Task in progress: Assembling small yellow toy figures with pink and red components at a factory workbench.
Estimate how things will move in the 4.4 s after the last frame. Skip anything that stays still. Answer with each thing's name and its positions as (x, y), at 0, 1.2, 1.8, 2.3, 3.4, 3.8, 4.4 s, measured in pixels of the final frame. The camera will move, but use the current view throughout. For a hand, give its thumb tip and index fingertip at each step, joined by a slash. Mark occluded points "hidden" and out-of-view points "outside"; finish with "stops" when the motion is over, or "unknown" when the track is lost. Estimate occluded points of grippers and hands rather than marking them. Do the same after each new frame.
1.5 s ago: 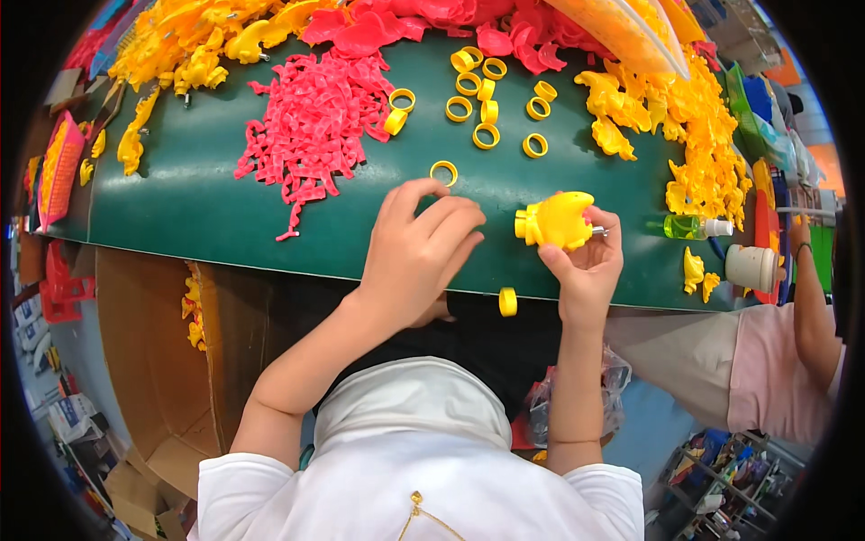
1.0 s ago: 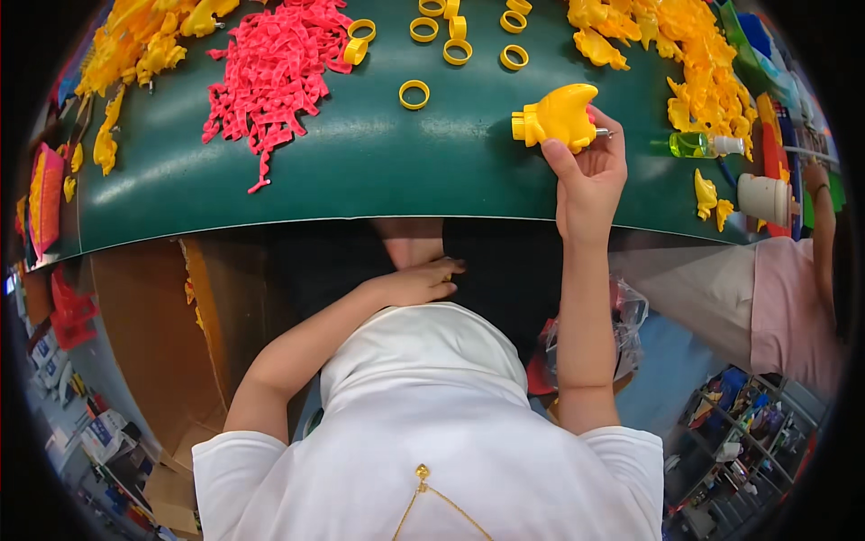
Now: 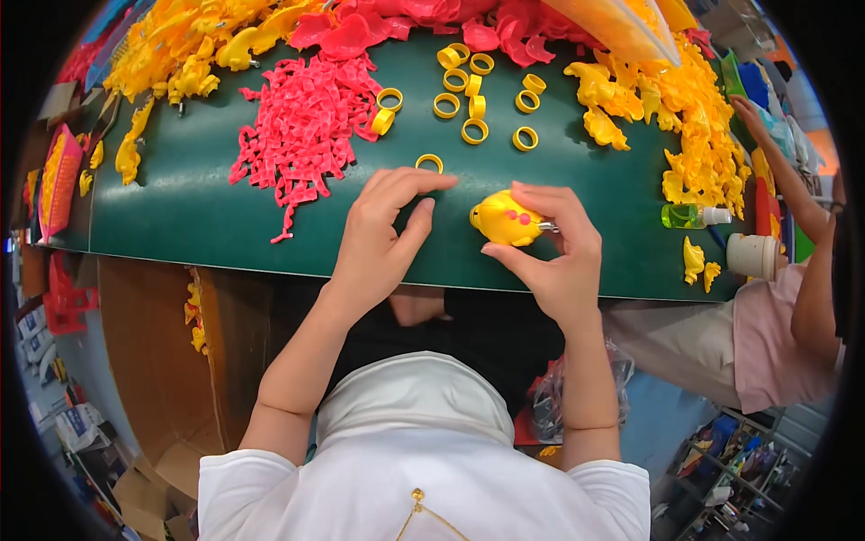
yellow toy body with pink dots: (506, 219) (177, 298) hidden hidden hidden hidden hidden
small metal pin: hidden hidden hidden (325, 226) (483, 235) (459, 257) hidden
yellow toy half shell: hidden hidden hidden hidden (408, 201) (420, 218) (419, 233)
left hand: (431, 212)/(449, 185) (159, 290)/(165, 286) (188, 112)/(177, 124) (282, 207)/(290, 220) (390, 195)/(406, 168) (434, 254)/(425, 183) (431, 263)/(411, 225)
right hand: (491, 246)/(517, 192) (332, 296)/(315, 241) (355, 263)/(339, 238) (319, 237)/(303, 212) (485, 248)/(478, 224) (460, 269)/(466, 259) (433, 274)/(443, 264)

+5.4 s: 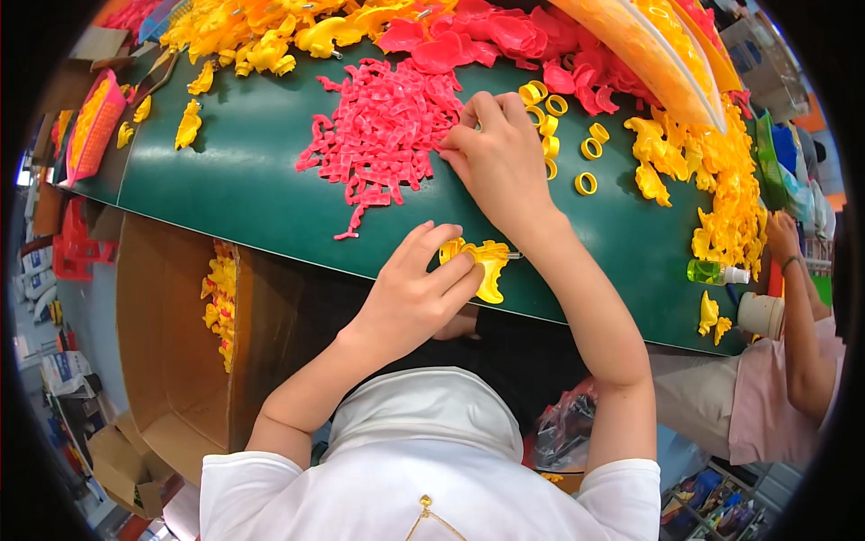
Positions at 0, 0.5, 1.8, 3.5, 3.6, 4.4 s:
small metal pin: (514, 256) (523, 250) (530, 244) hidden hidden hidden
yellow toy half shell: (481, 264) (496, 267) (505, 262) (493, 267) (493, 268) (504, 342)
small pink spine strip: hidden (510, 183) (524, 272) hidden hidden (532, 343)
curved pink belly piece: hidden hidden hidden (509, 258) (509, 258) (504, 316)
left hand: (455, 287)/(474, 271) (474, 303)/(495, 279) (481, 295)/(501, 279) (479, 290)/(494, 274) (478, 290)/(493, 274) (490, 280)/(522, 300)
right hand: (451, 154)/(455, 142) (509, 192)/(493, 155) (560, 218)/(561, 208) (518, 265)/(523, 243) (518, 268)/(522, 244) (531, 321)/(522, 294)

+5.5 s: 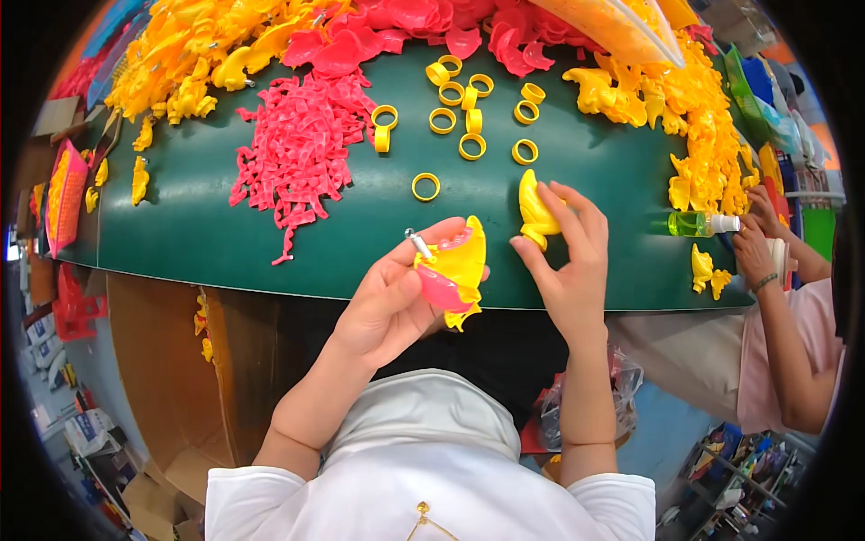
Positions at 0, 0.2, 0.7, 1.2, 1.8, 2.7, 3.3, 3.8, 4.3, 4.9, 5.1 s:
small metal pin: (419, 243) (386, 244) (358, 263) (387, 257) (383, 273) (411, 252) (426, 278) (447, 304) (469, 280) (496, 295) (494, 296)
yellow toy half shell: (459, 266) (431, 272) (403, 296) (421, 295) (420, 306) (450, 278) (451, 267) (446, 286) (448, 271) (454, 303) (453, 305)
small pink spine strip: (457, 241) hidden hidden hidden hidden hidden (450, 250) (457, 269) (453, 255) (456, 288) (453, 290)
curved pink belly piece: (441, 291) (404, 295) (367, 308) (388, 302) (386, 316) (427, 298) (457, 302) (458, 320) (477, 298) hidden hidden
yellow toy half shell: (535, 211) (561, 194) (713, 295) (706, 262) (712, 266) hidden hidden hidden hidden hidden hidden
yellow toy half shell: hidden hidden hidden hidden hidden (567, 201) (538, 210) (483, 284) (474, 264) (458, 276) (457, 278)
left hand: (409, 271)/(456, 221) (373, 279)/(442, 234) (334, 291)/(401, 250) (360, 279)/(420, 245) (357, 292)/(418, 259) (401, 280)/(454, 237) (445, 311)/(441, 211) (455, 335)/(449, 227) (464, 301)/(433, 222) (446, 313)/(436, 270) (446, 323)/(432, 278)
right hand: (527, 238)/(548, 187) (553, 222)/(570, 175) (697, 295)/(718, 294) (701, 259)/(719, 259) (669, 257)/(676, 241) (581, 219)/(582, 183) (524, 227)/(543, 186) (463, 325)/(478, 249) (452, 318)/(463, 249) (477, 317)/(475, 274) (473, 326)/(471, 277)

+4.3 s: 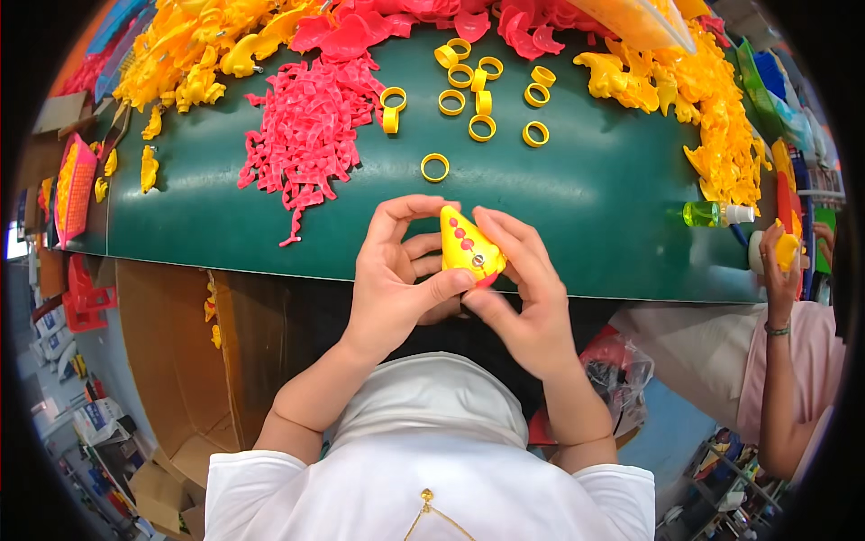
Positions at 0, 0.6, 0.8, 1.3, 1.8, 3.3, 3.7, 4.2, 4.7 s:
small metal pin: (478, 261) (506, 276) (503, 278) (513, 142) (480, 148) (487, 158) (461, 195) (425, 249) hidden
yellow toy half shell: (457, 252) (463, 283) (461, 286) (460, 155) (444, 167) (455, 180) (447, 181) (385, 257) (183, 310)
small pink spine strip: (462, 235) (464, 268) (461, 270) (481, 136) (443, 148) (451, 169) (445, 168) (385, 230) hidden
yellow toy half shell: (484, 245) (467, 256) (465, 258) (463, 131) (443, 140) (449, 158) (448, 159) (382, 228) (189, 307)
left hand: (472, 281)/(442, 202) (454, 294)/(444, 249) (454, 304)/(440, 258) (415, 245)/(399, 205) (408, 235)/(405, 211) (436, 210)/(426, 158) (423, 179)/(425, 158) (325, 210)/(382, 222) (156, 294)/(179, 309)
right hand: (461, 300)/(472, 229) (486, 298)/(484, 254) (481, 307)/(480, 257) (458, 188)/(481, 128) (437, 200)/(443, 138) (459, 208)/(453, 150) (446, 210)/(454, 150) (382, 281)/(393, 225) (316, 264)/(307, 236)

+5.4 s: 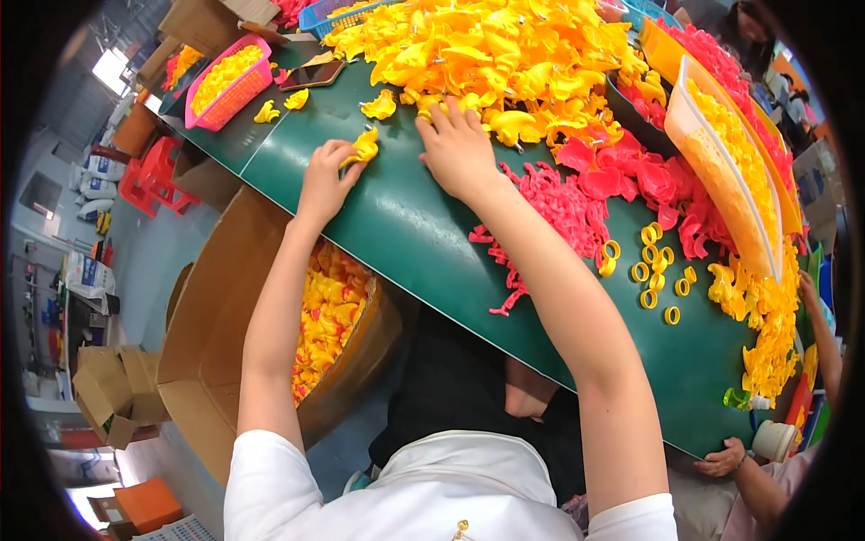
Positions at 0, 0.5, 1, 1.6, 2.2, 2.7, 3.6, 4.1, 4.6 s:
yellow toy half shell: (362, 146) (362, 176) (319, 165) (333, 167) (381, 184) (589, 358) (591, 367) (594, 363) (588, 376)
yellow toy half shell: (380, 105) (381, 106) (407, 122) (444, 147) stops
small metal pin: hidden hidden hidden hidden hidden (611, 371) (600, 388) (605, 379) (607, 378)
left hand: (360, 169)/(360, 155) (375, 189)/(366, 177) (332, 169)/(323, 157) (343, 172)/(333, 161) (386, 200)/(383, 185) (560, 382)/(584, 366) (568, 395)/(586, 374) (584, 399)/(590, 375) (555, 396)/(573, 386)
right hand: (425, 157)/(425, 131) (394, 130)/(388, 117) (390, 133)/(384, 127) (393, 124)/(397, 120) (628, 215)/(625, 202) (618, 375)/(617, 367) (599, 391)/(599, 393) (606, 384)/(611, 386) (569, 283)/(574, 271)

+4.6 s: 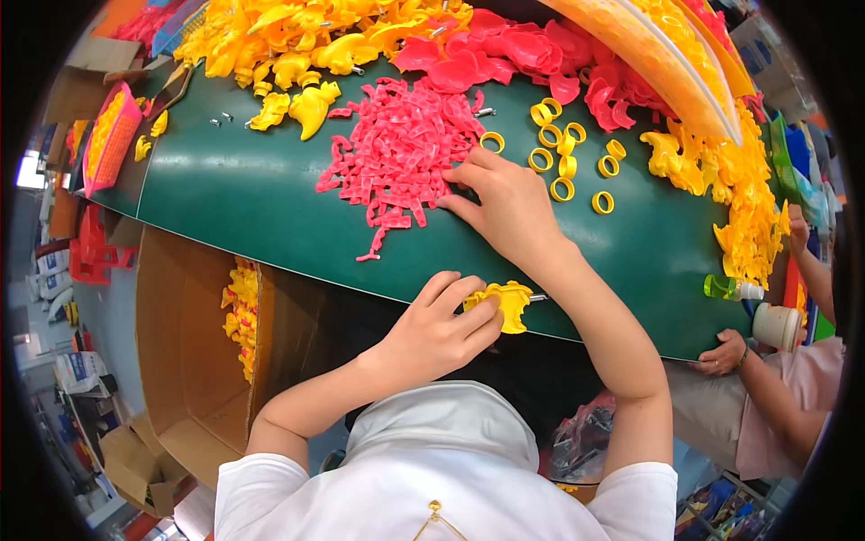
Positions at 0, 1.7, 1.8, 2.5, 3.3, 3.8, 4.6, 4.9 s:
yellow toy half shell: (503, 303) (495, 284) (495, 284) (500, 279) (500, 282) (498, 281) (527, 363) (550, 351)
small metal pin: (537, 298) (528, 297) (528, 297) (530, 297) hidden hidden hidden (554, 311)
small pink spine strip: hidden (505, 310) (505, 311) (503, 307) (514, 308) (513, 307) (553, 368) hidden
curved pink belly piece: hidden hidden hidden hidden (516, 266) (504, 266) (523, 339) (529, 339)
left hand: (478, 332)/(494, 316) (482, 312)/(489, 301) (482, 311)/(489, 301) (486, 304)/(492, 293) (491, 307)/(496, 301) (487, 305)/(494, 298) (473, 313)/(517, 285) (534, 320)/(560, 312)
right hand: (452, 198)/(453, 183) (466, 67)/(453, 48) (470, 69)/(456, 52) (458, 66)/(440, 55) (532, 270)/(529, 256) (523, 280)/(526, 262) (546, 337)/(547, 315) (685, 249)/(693, 239)

